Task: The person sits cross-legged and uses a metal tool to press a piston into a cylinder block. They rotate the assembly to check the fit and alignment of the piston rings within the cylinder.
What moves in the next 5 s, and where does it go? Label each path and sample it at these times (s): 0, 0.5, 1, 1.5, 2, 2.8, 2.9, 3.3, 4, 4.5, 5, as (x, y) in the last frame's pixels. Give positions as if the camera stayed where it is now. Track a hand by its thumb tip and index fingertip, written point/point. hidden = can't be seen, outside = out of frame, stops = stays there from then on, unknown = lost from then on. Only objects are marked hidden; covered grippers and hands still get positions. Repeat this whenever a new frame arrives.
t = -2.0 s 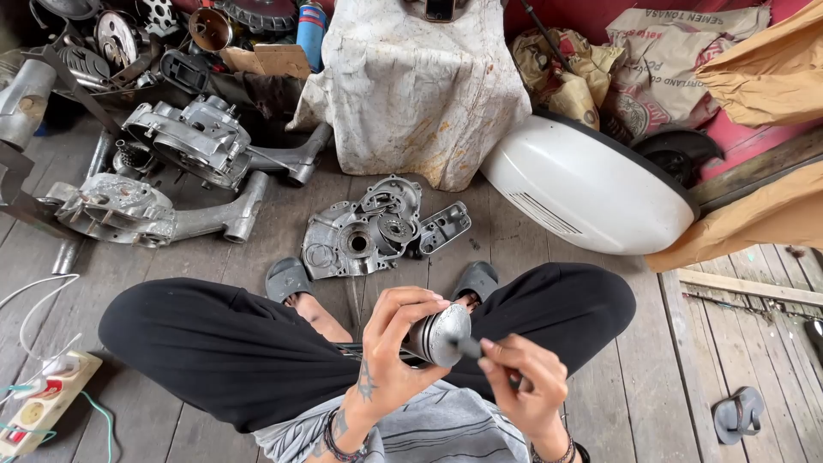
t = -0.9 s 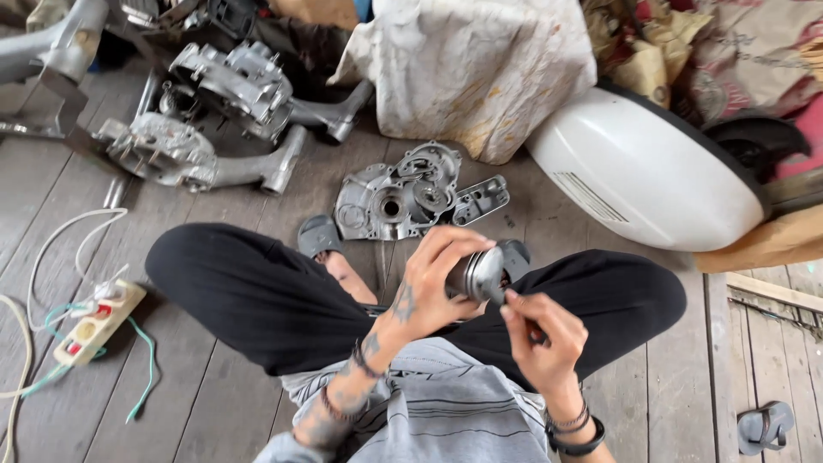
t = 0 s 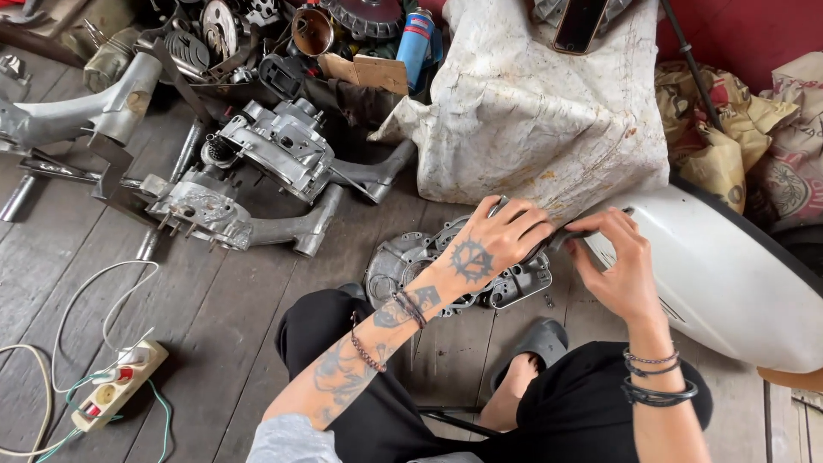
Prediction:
silver metal piston: (521, 231) (505, 231) (508, 238) (508, 254) (508, 232) (519, 248) (525, 264) (521, 256) (532, 252) (537, 255) (539, 258)
dark flat metal tool: (563, 235) (557, 256) (594, 232) (586, 248) (570, 251) (584, 263) (583, 265) (629, 256) (598, 255) (598, 264) (596, 268)
left hand: (525, 229)/(542, 227) (531, 224)/(539, 224) (532, 234)/(544, 233) (518, 209)/(502, 217) (490, 204)/(500, 211) (526, 244)/(520, 228) (531, 248)/(535, 239) (519, 264)/(521, 235) (545, 284)/(549, 222) (554, 297)/(557, 224) (554, 302)/(558, 228)
right hand: (569, 241)/(570, 228) (543, 262)/(550, 253) (586, 241)/(594, 232) (575, 249)/(580, 239) (565, 252)/(566, 244) (569, 266)/(568, 260) (564, 269)/(567, 259) (664, 250)/(603, 251) (566, 284)/(570, 257) (554, 314)/(571, 271) (550, 319)/(573, 279)

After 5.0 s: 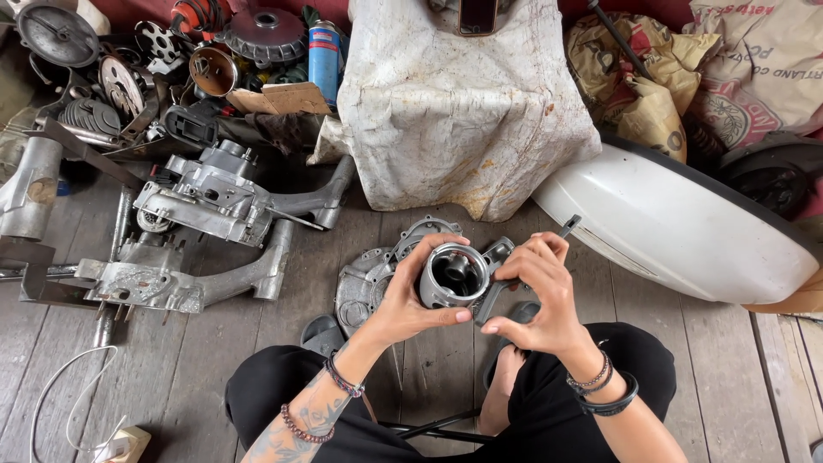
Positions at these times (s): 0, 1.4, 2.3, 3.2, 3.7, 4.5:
left hand: (474, 319)/(466, 243) (465, 320)/(456, 236) (449, 280)/(456, 231) (463, 294)/(468, 246) (461, 304)/(465, 254) (461, 291)/(459, 274)
right hand: (478, 335)/(496, 287) (476, 321)/(499, 274) (474, 312)/(497, 273) (487, 316)/(503, 273) stops

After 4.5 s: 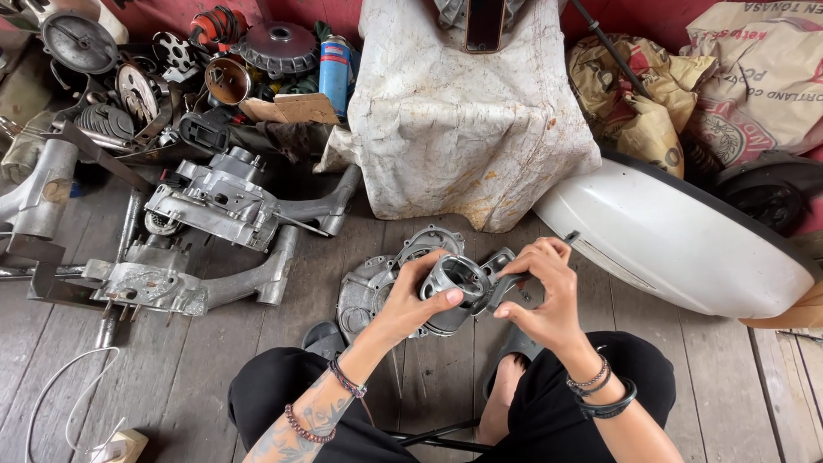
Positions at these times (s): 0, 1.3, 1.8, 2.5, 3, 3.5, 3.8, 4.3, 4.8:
silver metal piston: (454, 291) (446, 289) (442, 289) (452, 303) (448, 285) (456, 295) (464, 286) (457, 288) (454, 315)
dark flat metal tool: (517, 277) (511, 276) (511, 274) (497, 290) (492, 294) (516, 298) (523, 272) (518, 281) (517, 307)
left hand: (466, 293)/(464, 277) (450, 270)/(456, 281) (431, 260)/(437, 271) (454, 270)/(441, 304) (438, 255)/(448, 266) (442, 300)/(457, 255) (457, 317)/(451, 253) (461, 309)/(457, 257) (455, 271)/(471, 280)
right hand: (488, 318)/(499, 278) (472, 312)/(495, 277) (469, 332)/(485, 262) (473, 306)/(474, 288) (453, 334)/(479, 249) (465, 341)/(472, 261) (467, 334)/(476, 259) (464, 320)/(477, 256) (464, 352)/(463, 273)

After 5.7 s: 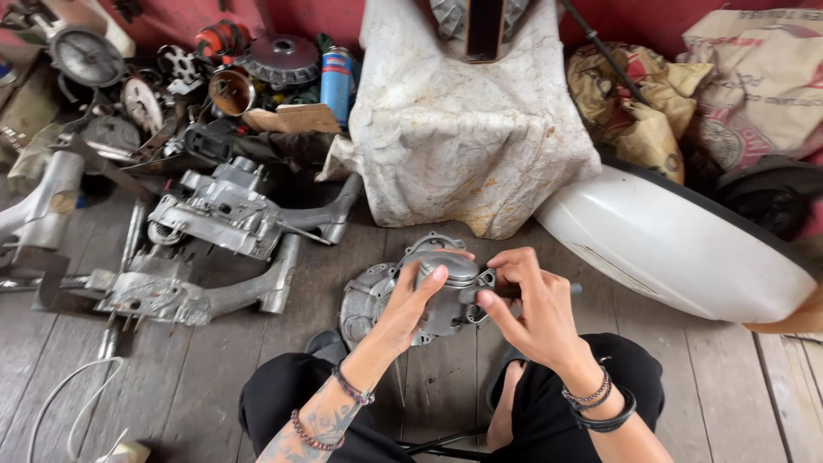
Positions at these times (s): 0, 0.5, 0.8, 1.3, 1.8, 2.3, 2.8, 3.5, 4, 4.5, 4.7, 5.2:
dark flat metal tool: (521, 295) (507, 273) (498, 272) (499, 280) (528, 255) (495, 281) (507, 262) (512, 262) (495, 284) (503, 272) (499, 279) (497, 286)
left hand: (459, 261)/(465, 245) (457, 279)/(463, 256) (440, 276)/(449, 248) (445, 285)/(445, 246) (469, 305)/(446, 249) (480, 307)/(455, 256) (479, 303)/(456, 257) (472, 299)/(460, 261) (469, 297)/(460, 264) (469, 296)/(462, 261) (470, 300)/(461, 261) (466, 299)/(463, 268)
right hand: (483, 293)/(494, 271) (475, 292)/(496, 276) (465, 293)/(487, 275) (470, 303)/(488, 282) (506, 266)/(513, 261) (474, 303)/(492, 286) (481, 275)/(503, 266) (482, 275)/(508, 265) (458, 310)/(490, 288) (468, 290)/(497, 273) (466, 302)/(493, 279) (461, 310)/(492, 289)

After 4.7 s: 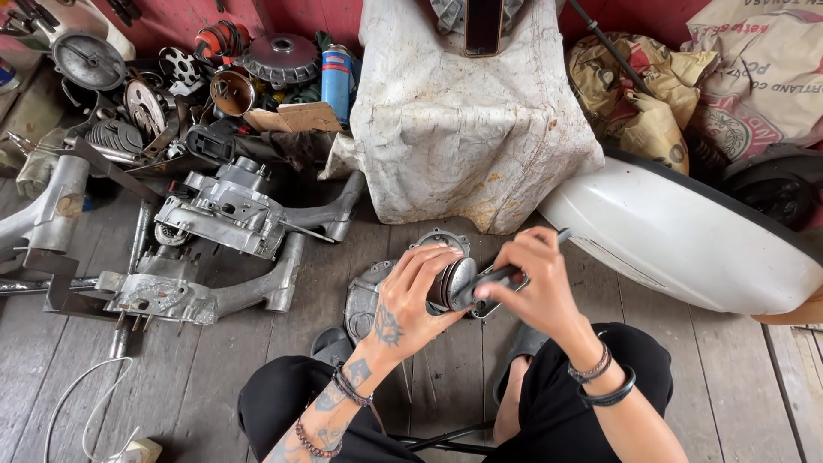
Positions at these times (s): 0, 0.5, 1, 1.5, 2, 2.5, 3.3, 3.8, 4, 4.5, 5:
left hand: (474, 295)/(464, 256) (470, 294)/(466, 262) (480, 303)/(456, 259) (479, 313)/(456, 261) (487, 315)/(461, 264) (478, 303)/(466, 265) (460, 291)/(450, 255) (472, 299)/(459, 261) stops
right hand: (470, 296)/(497, 273) (465, 304)/(496, 283) (473, 294)/(500, 281) (476, 283)/(501, 275) (485, 274)/(507, 267) (481, 276)/(504, 267) (463, 302)/(491, 286) (468, 297)/(494, 284) (476, 283)/(501, 272) (478, 278)/(503, 269) (483, 272)/(506, 267)

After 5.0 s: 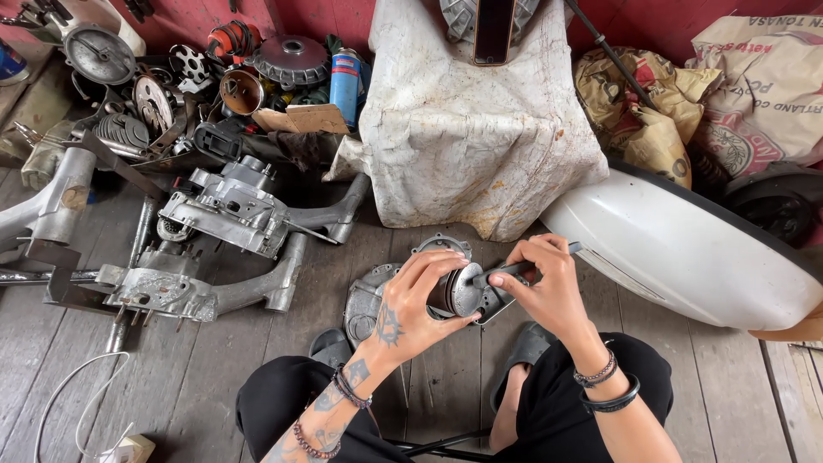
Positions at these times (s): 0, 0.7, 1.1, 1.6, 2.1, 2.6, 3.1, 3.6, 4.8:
silver metal piston: (458, 288) (446, 284) (442, 274) (421, 274) (431, 276) (430, 287) (436, 303) (461, 302) (438, 279)
dark flat metal tool: (517, 268) (512, 271) (528, 249) (504, 255) (480, 288) (488, 285) (483, 317) (512, 305) (484, 281)
left hand: (480, 308)/(468, 266) (475, 314)/(450, 259) (463, 308)/(440, 246) (432, 266)/(439, 238) (434, 268)/(415, 253) (431, 275)/(414, 260) (428, 265)/(445, 289) (450, 269)/(462, 264) (449, 252)/(430, 247)
right hand: (487, 278)/(510, 273) (483, 282)/(508, 277) (517, 244)/(521, 252) (509, 252)/(506, 245) (469, 293)/(476, 286) (478, 286)/(486, 285) (478, 323)/(483, 319) (504, 309)/(529, 324) (487, 284)/(483, 274)

